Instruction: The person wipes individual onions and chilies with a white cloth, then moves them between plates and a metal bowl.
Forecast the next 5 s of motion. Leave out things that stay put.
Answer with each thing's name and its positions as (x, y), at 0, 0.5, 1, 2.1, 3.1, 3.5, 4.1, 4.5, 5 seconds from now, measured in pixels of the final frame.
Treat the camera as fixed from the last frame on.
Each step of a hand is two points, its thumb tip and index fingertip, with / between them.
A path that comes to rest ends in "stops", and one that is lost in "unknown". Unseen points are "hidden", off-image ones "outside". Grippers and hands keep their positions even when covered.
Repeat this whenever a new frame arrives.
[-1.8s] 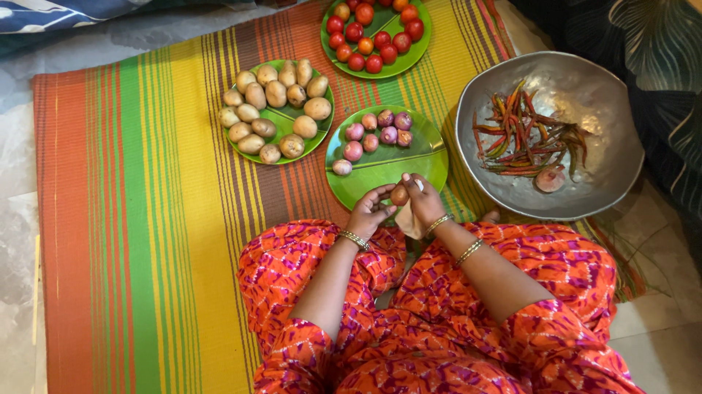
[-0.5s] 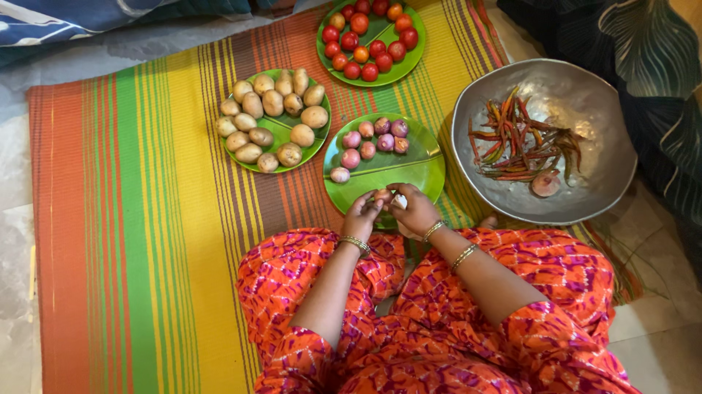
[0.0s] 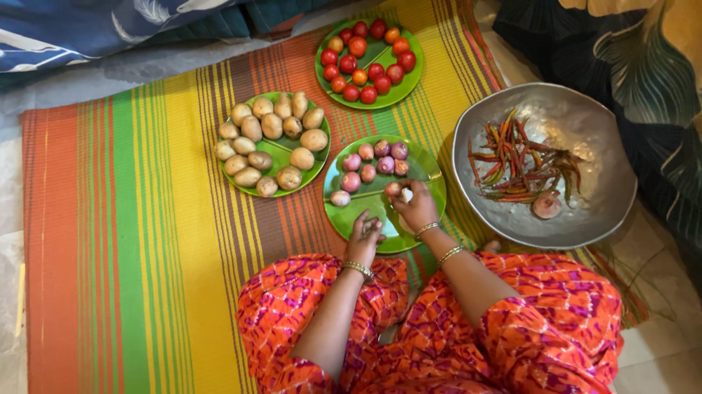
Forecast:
white cloth: (407, 197) (397, 187) (397, 184) (535, 214) (534, 212) (521, 199) (453, 240) (445, 258) (452, 273)
small reddish onion: (393, 189) (381, 178) (381, 176) (382, 185) stops
large pale pink onion: (546, 206) (546, 206) (546, 206) (538, 180) hidden hidden (446, 209) (433, 224) (434, 240)
left hand: (379, 223)/(368, 211) (380, 222)/(373, 211) (379, 222)/(377, 214) (371, 218)/(370, 211) (372, 222)/(373, 214) (373, 223)/(374, 215) (382, 235)/(384, 227) (404, 251)/(406, 241) (428, 262)/(419, 242)
right hand: (391, 199)/(402, 185) (388, 186)/(394, 180) (389, 183)/(394, 177) (529, 194)/(549, 181) (522, 204)/(558, 174) (510, 182)/(530, 163) (440, 227)/(449, 199) (430, 245)/(437, 218) (436, 262)/(451, 238)

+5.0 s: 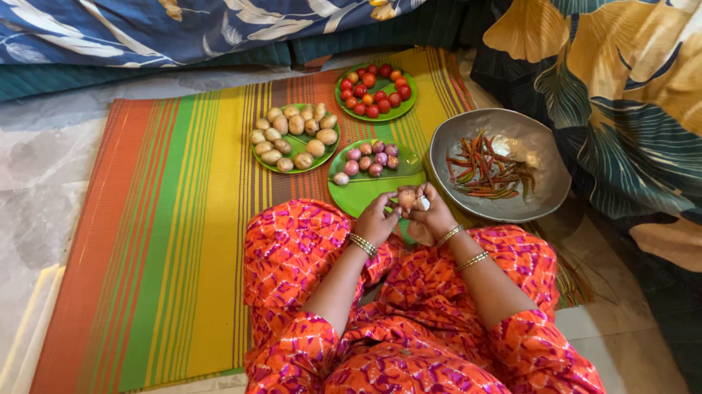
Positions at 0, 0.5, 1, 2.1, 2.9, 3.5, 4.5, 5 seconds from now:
white cloth: (419, 224) (401, 217) (395, 219) (392, 219) stops
large pale pink onion: (407, 198) (394, 187) (380, 195) (378, 198) (382, 203) (385, 203) (376, 201) (373, 202)
left hand: (400, 208)/(395, 194) (385, 194)/(383, 183) (382, 196)/(375, 188) (382, 202)/(373, 193) (376, 204)/(375, 200) (383, 202)/(383, 200) (379, 198)/(374, 197) (363, 197)/(368, 197)
right hand: (407, 216)/(419, 194) (394, 192)/(402, 179) (390, 192)/(392, 188) (386, 189)/(384, 190) (385, 185)/(381, 196) (388, 186)/(388, 198) (385, 189)/(381, 200) (383, 194)/(379, 196)

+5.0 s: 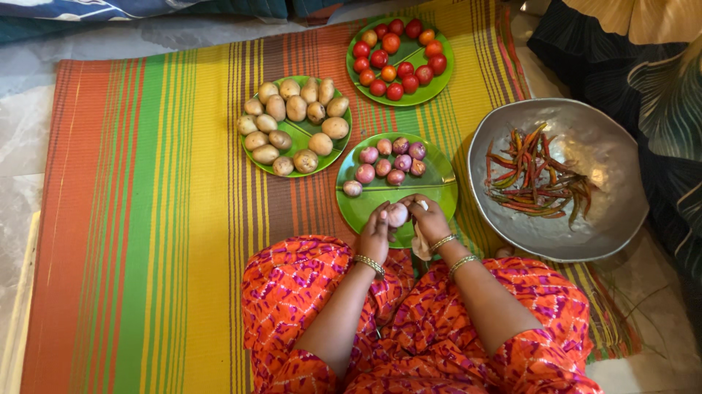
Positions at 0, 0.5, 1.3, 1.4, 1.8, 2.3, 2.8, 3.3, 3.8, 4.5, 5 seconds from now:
white cloth: (420, 242) (423, 244) (429, 196) (428, 194) (424, 196) (426, 198) (431, 201) (433, 197) (429, 196) (441, 202) (445, 246)
large pale pink onion: (396, 214) (397, 211) (409, 178) (407, 176) (405, 176) (407, 188) stops
small pale pink onion: (352, 188) (352, 188) (352, 188) (352, 188) (352, 188) (352, 188) (356, 195) (377, 193) (377, 182) (386, 200) (386, 200)
left hand: (384, 211)/(389, 204) (388, 212)/(386, 200) (396, 222)/(390, 210) (396, 222)/(390, 209) (397, 223)/(391, 210) (381, 219)/(377, 206) (356, 202)/(355, 185) (378, 200)/(379, 183) (378, 193)/(376, 175) (368, 201)/(353, 171) (342, 199)/(330, 180)
right hand: (409, 203)/(403, 203) (395, 218)/(401, 199) (411, 197)/(427, 177) (410, 196)/(427, 179) (406, 196)/(422, 182) (407, 201)/(426, 180) (416, 203)/(434, 184) (419, 194)/(428, 181) (417, 194)/(426, 181) (429, 204)/(441, 200) (429, 225)/(435, 234)

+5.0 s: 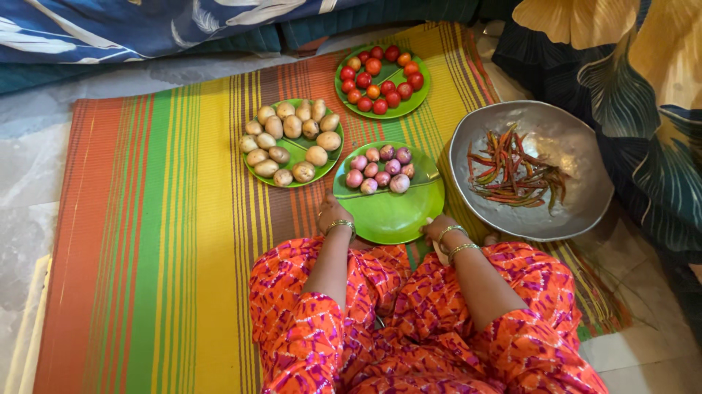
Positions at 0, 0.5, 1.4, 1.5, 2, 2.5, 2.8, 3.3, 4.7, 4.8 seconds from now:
white cloth: (438, 247) (438, 231) (436, 237) (434, 236) (429, 227) (392, 212) (392, 211) (387, 213) (398, 192) (394, 206)
left hand: (339, 207)/(327, 191) (354, 228)/(343, 223) (340, 214)/(334, 216) (348, 222)/(340, 224) (366, 235)/(357, 241) (371, 221)/(361, 214) (372, 221)/(365, 204) (376, 222)/(368, 206) (383, 217)/(383, 200) (381, 217)/(383, 203)
right hand: (420, 228)/(427, 237) (434, 208)/(442, 209) (430, 206)/(441, 199) (430, 204)/(440, 196) (424, 198)/(435, 184) (385, 214)/(387, 193) (379, 212)/(386, 203) (376, 213)/(380, 201) (395, 194)/(396, 189) (397, 208)/(393, 206)

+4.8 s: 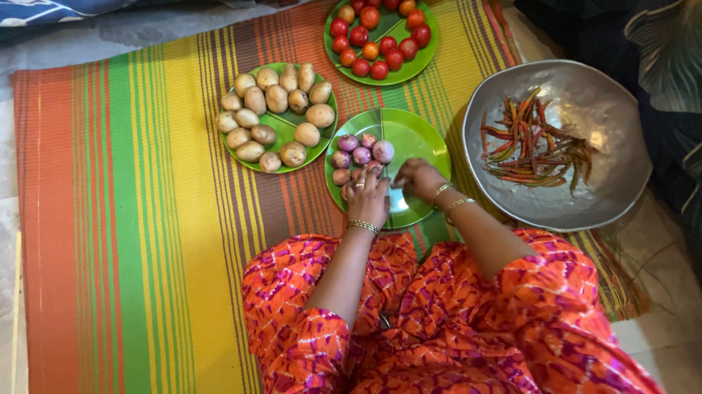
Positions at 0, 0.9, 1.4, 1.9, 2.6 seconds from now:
white cloth: (399, 183) (572, 129) (594, 106) (592, 130) (511, 172)
large metal bowl: (557, 146) (557, 146) (557, 146) (558, 130) (575, 141)
left hand: (386, 197)/(387, 181) (387, 193)/(390, 178) (472, 193)/(447, 169) (489, 178)/(462, 145) (451, 199)/(445, 185)
right hand: (403, 185)/(398, 183) (600, 121)/(585, 121) (612, 122)/(612, 106) (625, 116)/(616, 116) (527, 160)/(532, 150)

